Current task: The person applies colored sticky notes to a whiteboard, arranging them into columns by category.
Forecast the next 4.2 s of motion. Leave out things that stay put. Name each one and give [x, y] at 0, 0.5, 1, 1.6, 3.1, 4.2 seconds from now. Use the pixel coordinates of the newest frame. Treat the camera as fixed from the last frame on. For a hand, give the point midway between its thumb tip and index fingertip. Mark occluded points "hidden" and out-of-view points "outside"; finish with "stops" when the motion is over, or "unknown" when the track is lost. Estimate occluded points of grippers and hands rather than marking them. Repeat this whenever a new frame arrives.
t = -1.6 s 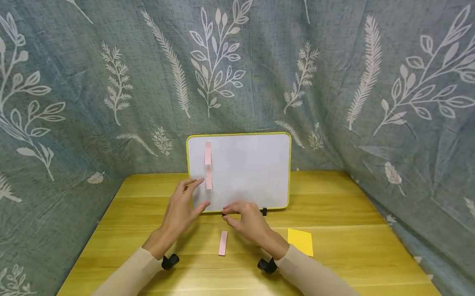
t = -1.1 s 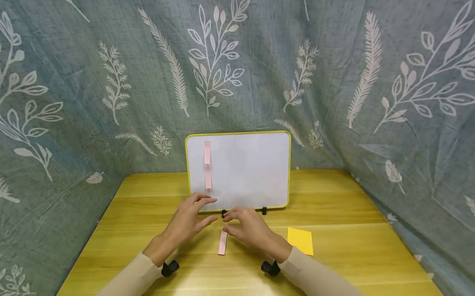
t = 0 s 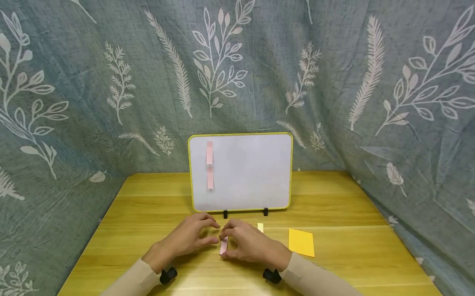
pink sticky note strip: [223, 245] [223, 245] [223, 246] [223, 246] [224, 239] [228, 229]
left hand: [225, 231] [227, 234] [226, 236] [225, 237] [227, 239] [229, 244]
right hand: [227, 244] [227, 245] [227, 244] [229, 241] [231, 229] [235, 217]

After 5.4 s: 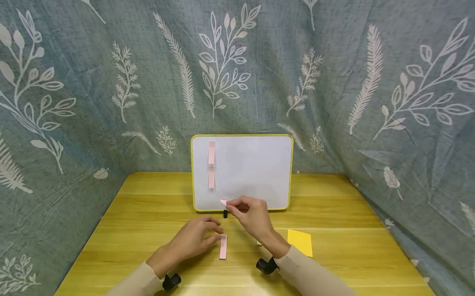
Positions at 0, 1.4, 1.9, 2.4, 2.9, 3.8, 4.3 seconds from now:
pink sticky note strip: [225, 203] [213, 197] stops
left hand: [228, 231] [212, 183] [212, 181] [214, 179] [215, 177] [214, 173] [215, 180]
right hand: [233, 205] [219, 199] [218, 199] [216, 200] [217, 201] [217, 202] [219, 208]

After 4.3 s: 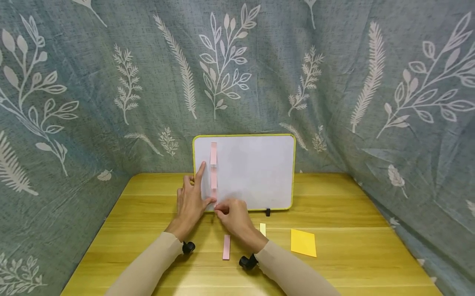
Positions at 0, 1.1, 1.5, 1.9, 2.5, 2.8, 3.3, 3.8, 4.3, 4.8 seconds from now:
left hand: [217, 180] [216, 189] [223, 196] [241, 208] [261, 223] [263, 226] [263, 232] [264, 233] [265, 230] [266, 230]
right hand: [222, 208] [245, 210] [254, 212] [264, 217] [268, 227] [267, 231] [264, 235] [265, 234] [265, 230] [267, 222]

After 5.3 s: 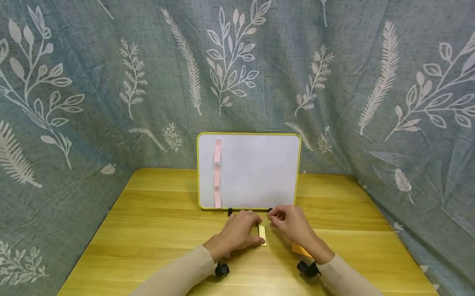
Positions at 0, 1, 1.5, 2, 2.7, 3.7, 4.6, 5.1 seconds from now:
pale yellow sticky note strip: [266, 221] [271, 195] [265, 185] [262, 175] [253, 164] [244, 151] stops
left hand: [268, 229] [269, 231] [269, 230] [263, 214] [246, 171] [240, 141] [246, 140] [247, 140]
right hand: [273, 215] [279, 193] [275, 186] [271, 178] [262, 171] [251, 159] stops

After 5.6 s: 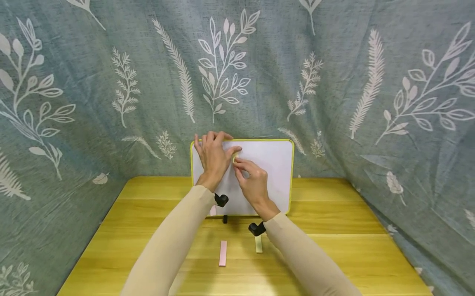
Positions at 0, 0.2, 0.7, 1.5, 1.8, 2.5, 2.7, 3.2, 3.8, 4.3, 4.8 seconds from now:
left hand: [242, 143] [241, 143] [241, 149] [237, 165] [240, 189] [254, 226] [254, 230] [253, 235] [257, 235] [257, 236] [260, 238]
right hand: [240, 164] [239, 165] [240, 173] [254, 201] [257, 217] [263, 230] [263, 234] [259, 241] [261, 241] [262, 243] [261, 245]

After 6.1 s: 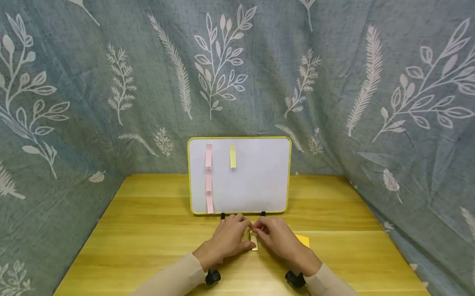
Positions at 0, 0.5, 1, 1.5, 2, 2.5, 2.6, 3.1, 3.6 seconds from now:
pale yellow sticky note strip: [253, 234] [255, 222] [255, 205] [249, 189] [248, 180] [243, 178] [241, 178] [236, 178] [233, 177]
left hand: [259, 235] [258, 232] [258, 235] [259, 229] [251, 209] [235, 182] [232, 177] [231, 160] [234, 153]
right hand: [258, 228] [261, 214] [263, 200] [258, 191] [256, 187] [251, 184] [249, 184] [243, 184] [239, 182]

